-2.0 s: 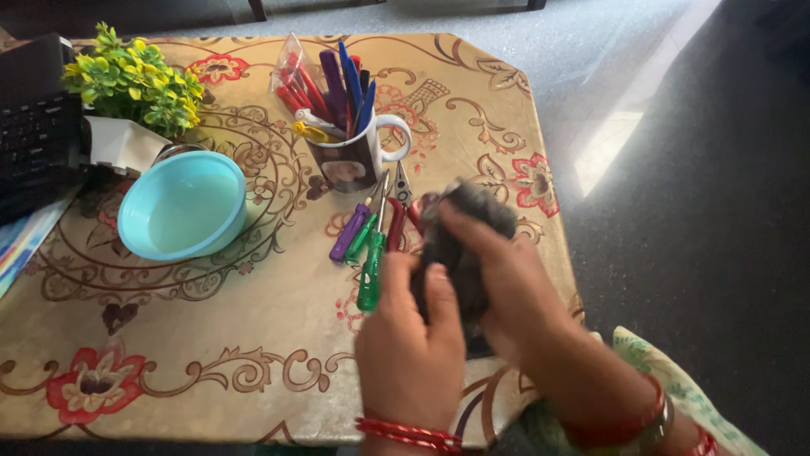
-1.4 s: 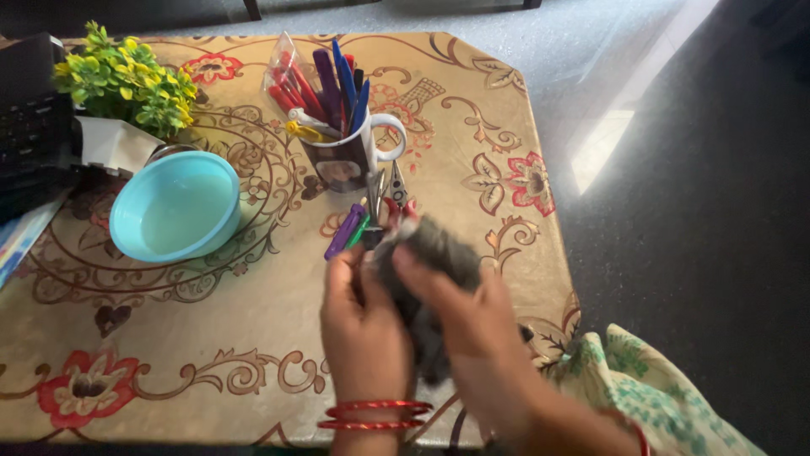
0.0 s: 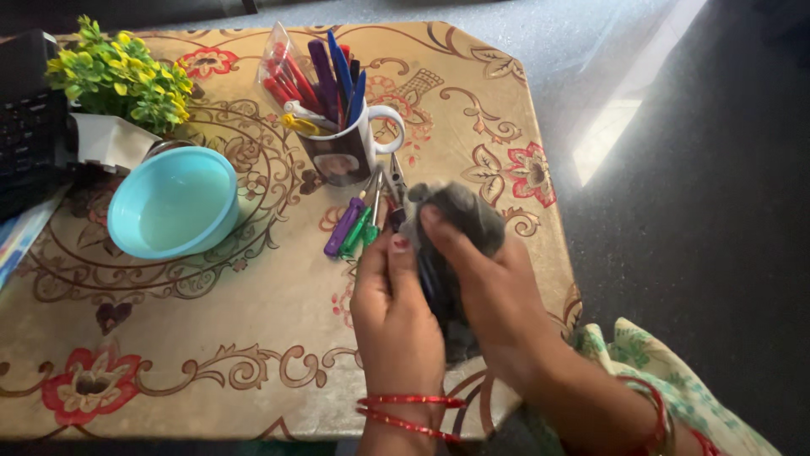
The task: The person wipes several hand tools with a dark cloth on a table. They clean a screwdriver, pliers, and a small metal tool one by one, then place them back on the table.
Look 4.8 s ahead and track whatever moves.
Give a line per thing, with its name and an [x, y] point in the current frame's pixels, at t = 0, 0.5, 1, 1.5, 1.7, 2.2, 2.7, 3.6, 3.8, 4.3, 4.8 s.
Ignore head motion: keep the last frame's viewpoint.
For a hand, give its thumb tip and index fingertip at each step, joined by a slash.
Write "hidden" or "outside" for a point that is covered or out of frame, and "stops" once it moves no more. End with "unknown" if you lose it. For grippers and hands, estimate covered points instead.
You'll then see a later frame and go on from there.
dark grey cloth: [453, 253] [434, 283] [440, 273] [427, 285] [431, 285] [428, 274] [418, 283] [426, 277] [409, 287] [420, 290] [411, 286]
black-handled screwdriver: [397, 219] [366, 219] [380, 211] [355, 211] [372, 216] [373, 214] [354, 225] [353, 219] [331, 235] [353, 219] [334, 229]
left hand: [397, 240]/[416, 241] [364, 230]/[394, 218] [369, 229]/[387, 224] [336, 225]/[358, 218] [352, 220]/[373, 223] [354, 225]/[378, 229] [328, 224]/[355, 217] [344, 227]/[372, 225] [294, 232]/[355, 216] [335, 224]/[345, 221] [306, 224]/[350, 206]
right hand: [433, 222]/[419, 232] [402, 270]/[384, 262] [417, 251]/[394, 259] [392, 271]/[375, 267] [404, 272]/[386, 260] [416, 243]/[395, 249] [391, 281]/[377, 273] [396, 273]/[381, 272] [379, 295]/[365, 293] [390, 299]/[376, 294] [387, 291]/[372, 278]

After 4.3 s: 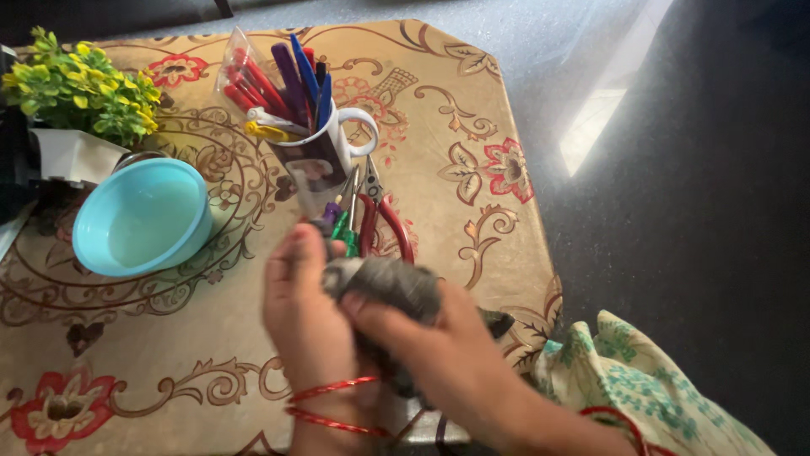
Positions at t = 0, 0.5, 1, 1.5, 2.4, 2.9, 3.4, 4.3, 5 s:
dark grey cloth: [390, 301] [380, 298] [391, 307] [432, 266] [437, 259] [431, 264] [422, 274] [414, 273] [438, 276]
black-handled screwdriver: [319, 229] [296, 240] [322, 231] [379, 214] [358, 224] [349, 228] [361, 234] [367, 300] [367, 300]
left hand: [299, 235]/[311, 231] [264, 239]/[314, 216] [293, 228]/[319, 223] [375, 241]/[368, 218] [401, 253]/[404, 243] [363, 268]/[326, 208] [377, 273]/[342, 226] [382, 275]/[354, 227] [384, 261]/[364, 215]
right hand: [358, 312]/[345, 308] [353, 305]/[338, 292] [356, 312]/[339, 303] [413, 232]/[396, 234] [414, 214]/[399, 208] [416, 219]/[406, 218] [403, 256]/[401, 242] [413, 281]/[425, 238] [417, 277]/[420, 234]

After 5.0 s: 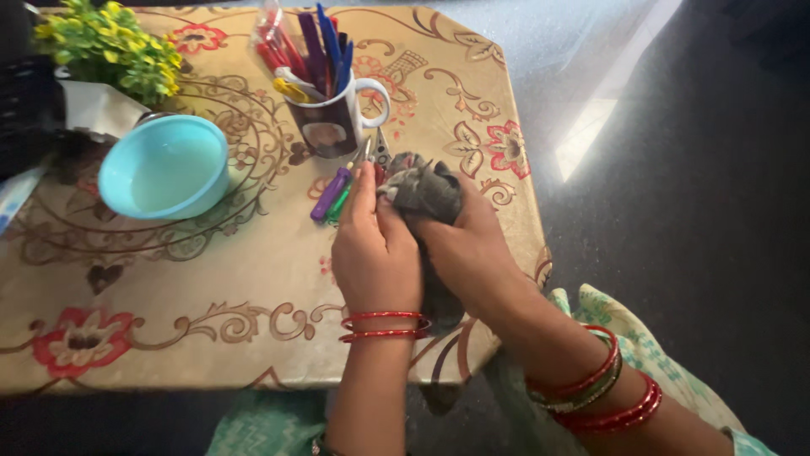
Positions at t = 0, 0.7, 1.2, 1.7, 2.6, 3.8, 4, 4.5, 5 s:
dark grey cloth: [425, 215] [575, 317] outside [778, 363] outside outside outside outside outside
left hand: [381, 199]/[366, 161] [494, 265]/[466, 180] unknown
right hand: [408, 214]/[412, 180] [528, 336]/[499, 252] unknown

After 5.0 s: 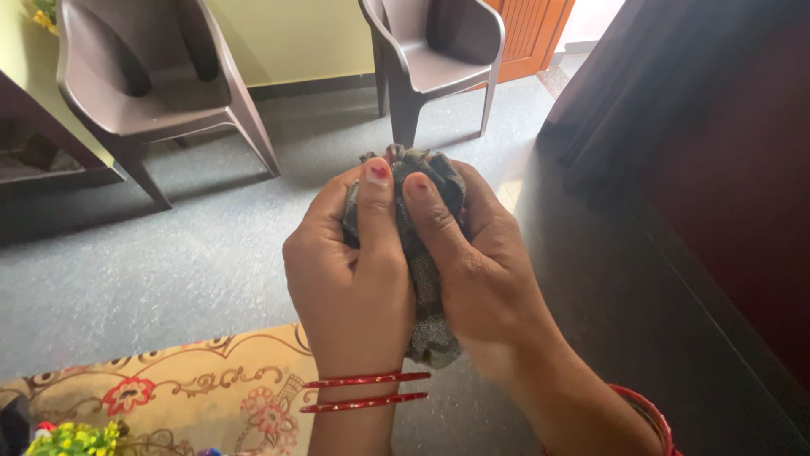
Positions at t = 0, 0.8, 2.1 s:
dark grey cloth: [418, 243] [419, 152] outside
left hand: [375, 165]/[393, 163] [382, 77]/[386, 93] outside
right hand: [423, 181]/[394, 178] [418, 82]/[390, 88] outside

